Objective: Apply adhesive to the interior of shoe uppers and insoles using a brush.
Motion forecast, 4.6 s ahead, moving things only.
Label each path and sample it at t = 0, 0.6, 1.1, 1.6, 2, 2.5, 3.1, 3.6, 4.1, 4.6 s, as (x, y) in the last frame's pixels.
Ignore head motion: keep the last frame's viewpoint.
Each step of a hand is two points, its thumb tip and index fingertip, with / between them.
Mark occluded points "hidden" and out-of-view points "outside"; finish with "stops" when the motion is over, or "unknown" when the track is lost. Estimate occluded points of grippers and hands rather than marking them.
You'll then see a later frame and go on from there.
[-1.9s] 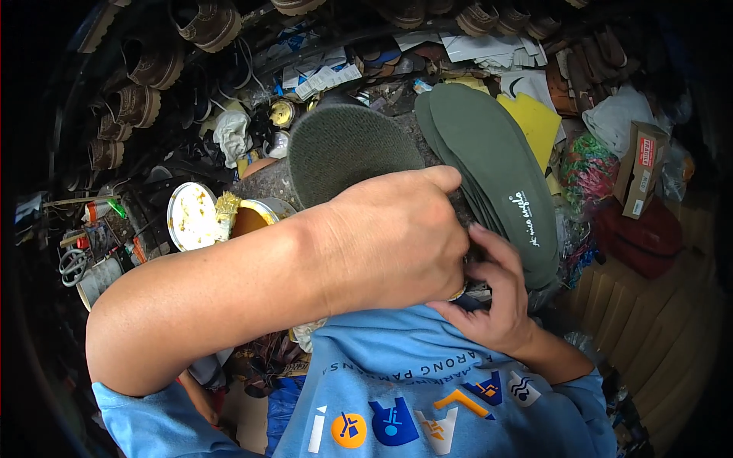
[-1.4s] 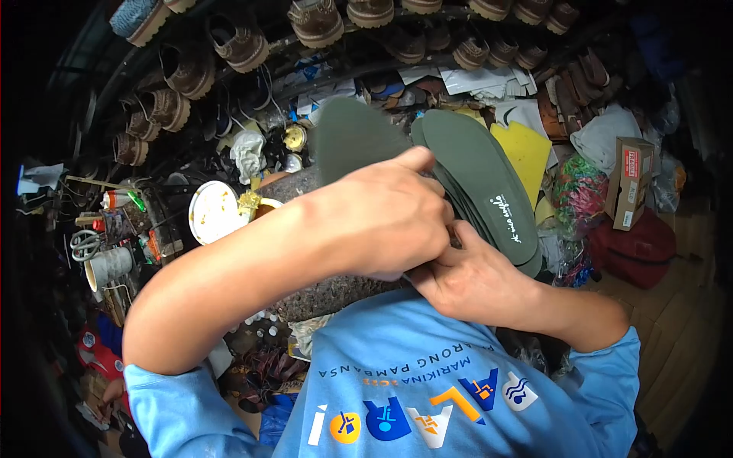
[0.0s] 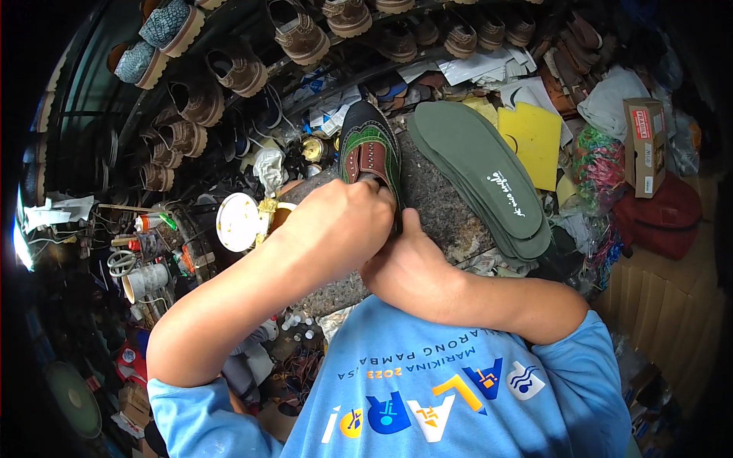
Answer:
dark green insole: (369, 183) (369, 186) hidden hidden hidden hidden (369, 199) (363, 195) (366, 202) (371, 213)
left hand: (354, 232)/(369, 198) (435, 188)/(398, 218) (368, 219)/(367, 213) (391, 202)/(378, 204) (387, 202)/(376, 204) (389, 194)/(380, 196) (384, 194)/(377, 196) (376, 184)/(372, 186) (379, 212)/(376, 210) (394, 276)/(382, 266)
right hand: (381, 265)/(376, 254) (374, 261)/(361, 245) (382, 259)/(378, 249) (380, 249)/(379, 252) (377, 252)/(379, 254) (378, 248)/(380, 250) (377, 246)/(379, 246) (375, 248)/(374, 247) (385, 249)/(384, 246) (404, 223)/(406, 216)

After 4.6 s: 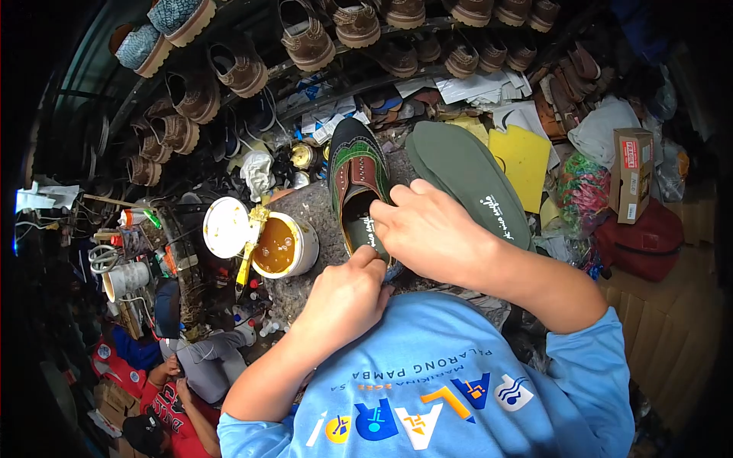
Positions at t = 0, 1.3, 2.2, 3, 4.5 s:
green, brown and black brogue shoe: (360, 189) (373, 198) (373, 194) (368, 198) (353, 181)
dark green insole: (364, 229) (376, 242) hidden (379, 246) hidden
left hand: (383, 292)/(371, 282) (361, 267)/(330, 219) (381, 306)/(389, 290) (390, 295)/(389, 290) (348, 191)/(346, 168)
right hand: (396, 242)/(399, 235) (405, 272)/(410, 267) (392, 248)/(398, 244) (406, 276)/(388, 253) (380, 286)/(379, 281)

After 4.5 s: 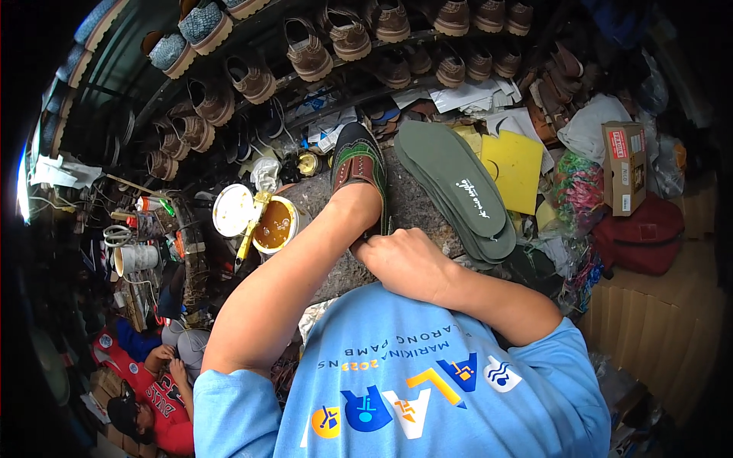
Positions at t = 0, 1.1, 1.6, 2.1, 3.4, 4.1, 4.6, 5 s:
green, brown and black brogue shoe: (359, 172) (372, 187) (370, 182) (370, 184) (371, 192) stops
yellow-handled glue brush: (252, 224) (252, 224) (252, 224) (252, 224) (233, 215) (135, 204) (92, 237) (219, 224)
left hand: (356, 186)/(356, 167) (366, 276)/(367, 271) (360, 255)/(359, 247) (266, 262)/(244, 219) (190, 219)/(199, 221) (99, 229)/(117, 230) (69, 300)/(62, 268) (202, 220)/(207, 223)
right hand: (374, 259)/(374, 256) (399, 228)/(403, 226) (393, 269)/(397, 262) (388, 262)/(390, 255) (392, 192)/(383, 187) (395, 190)/(379, 188) (393, 185)/(376, 186) (391, 186)/(375, 187)

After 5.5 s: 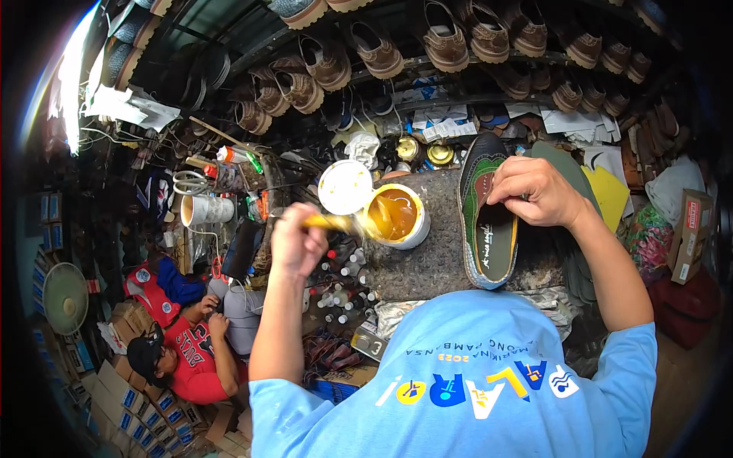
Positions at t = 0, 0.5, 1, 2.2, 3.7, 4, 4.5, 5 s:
yellow-handled glue brush: (341, 223) (238, 183) (290, 243) (475, 235) (485, 241) (485, 230) (495, 234) (497, 249)
left hand: (308, 202)/(315, 217) (169, 206)/(195, 207) (188, 287)/(206, 245) (472, 244)/(478, 237) (486, 252)/(486, 250) (481, 232)/(484, 230) (482, 238)/(484, 234) (478, 256)/(493, 247)

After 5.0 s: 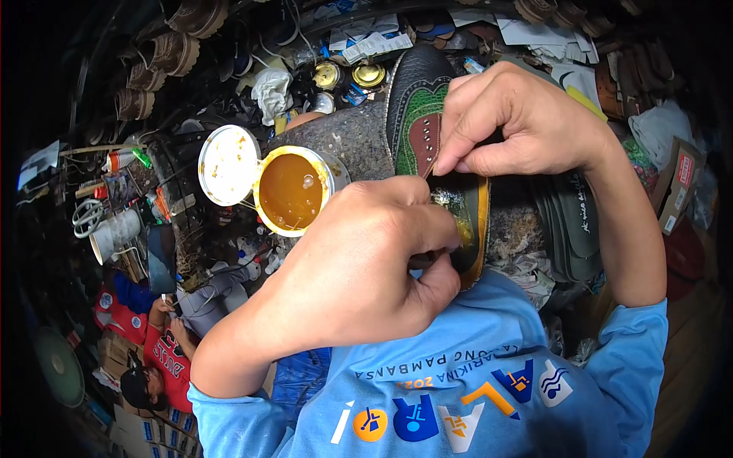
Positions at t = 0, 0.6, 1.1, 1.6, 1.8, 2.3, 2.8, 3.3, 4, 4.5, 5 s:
green, brown and black brogue shoe: (431, 155) (437, 166) (448, 176) (458, 189) (458, 190) (452, 188) (453, 187) (452, 190) (457, 191) (445, 180) (432, 170)
dark green insole: (458, 212) (459, 217) (466, 222) (457, 228) (460, 221) (455, 227) (454, 217) (452, 221) (453, 228) (456, 232) (460, 235)
yellow-handled glue brush: (456, 234) (421, 258) (437, 234) (452, 209) (463, 248) (435, 232) (457, 264) (426, 250) (439, 201) (438, 220) (440, 228)
left hand: (426, 260)/(449, 243) (410, 268)/(443, 254) (421, 280)/(441, 271) (400, 261)/(448, 244) (417, 304)/(451, 283) (427, 306)/(436, 290) (442, 316)/(455, 294) (410, 261)/(434, 250) (373, 244)/(417, 237) (420, 288)/(450, 261) (430, 282)/(454, 262)
right hand: (473, 164)/(442, 163) (465, 172)/(437, 169) (460, 174)/(431, 170) (448, 174)/(418, 172) (448, 165)/(412, 164) (444, 170)/(413, 173) (449, 172)/(416, 173) (447, 172)/(415, 169) (451, 173)/(426, 169) (453, 170)/(422, 167) (460, 168)/(432, 166)

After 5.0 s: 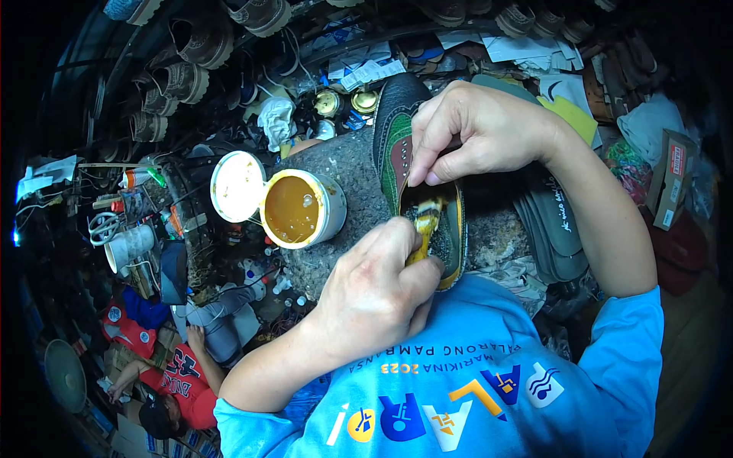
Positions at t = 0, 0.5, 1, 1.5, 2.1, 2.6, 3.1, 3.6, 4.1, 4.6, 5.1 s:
green, brown and black brogue shoe: (412, 183) (416, 179) (418, 184) (417, 182) (416, 184) (429, 188) (444, 205) (434, 199) (414, 179) (427, 176) (424, 197)
dark green insole: (441, 240) (434, 233) (435, 231) (443, 236) (436, 237) (439, 226) (441, 238) (433, 234) (440, 231) (437, 224) (430, 233)
yellow-handled glue brush: (423, 235) (425, 244) (413, 228) (428, 229) (417, 211) (416, 255) (432, 229) (423, 228) (426, 226) (397, 280) (265, 216)
left hand: (417, 285)/(436, 264) (400, 300)/(422, 282) (407, 274)/(428, 252) (423, 256)/(429, 246) (406, 217)/(406, 216) (399, 268)/(429, 257) (366, 265)/(406, 259) (411, 295)/(408, 281) (422, 277)/(437, 256) (361, 347)/(375, 326) (271, 257)/(256, 239)
right hand: (437, 180)/(412, 180) (435, 185)/(411, 181) (431, 185)/(407, 182) (434, 184)/(412, 182) (433, 184)/(410, 182) (432, 186)/(410, 182) (423, 181)/(397, 179) (416, 183)/(393, 181) (434, 186)/(411, 181) (437, 182)/(414, 175) (421, 189)/(413, 187)

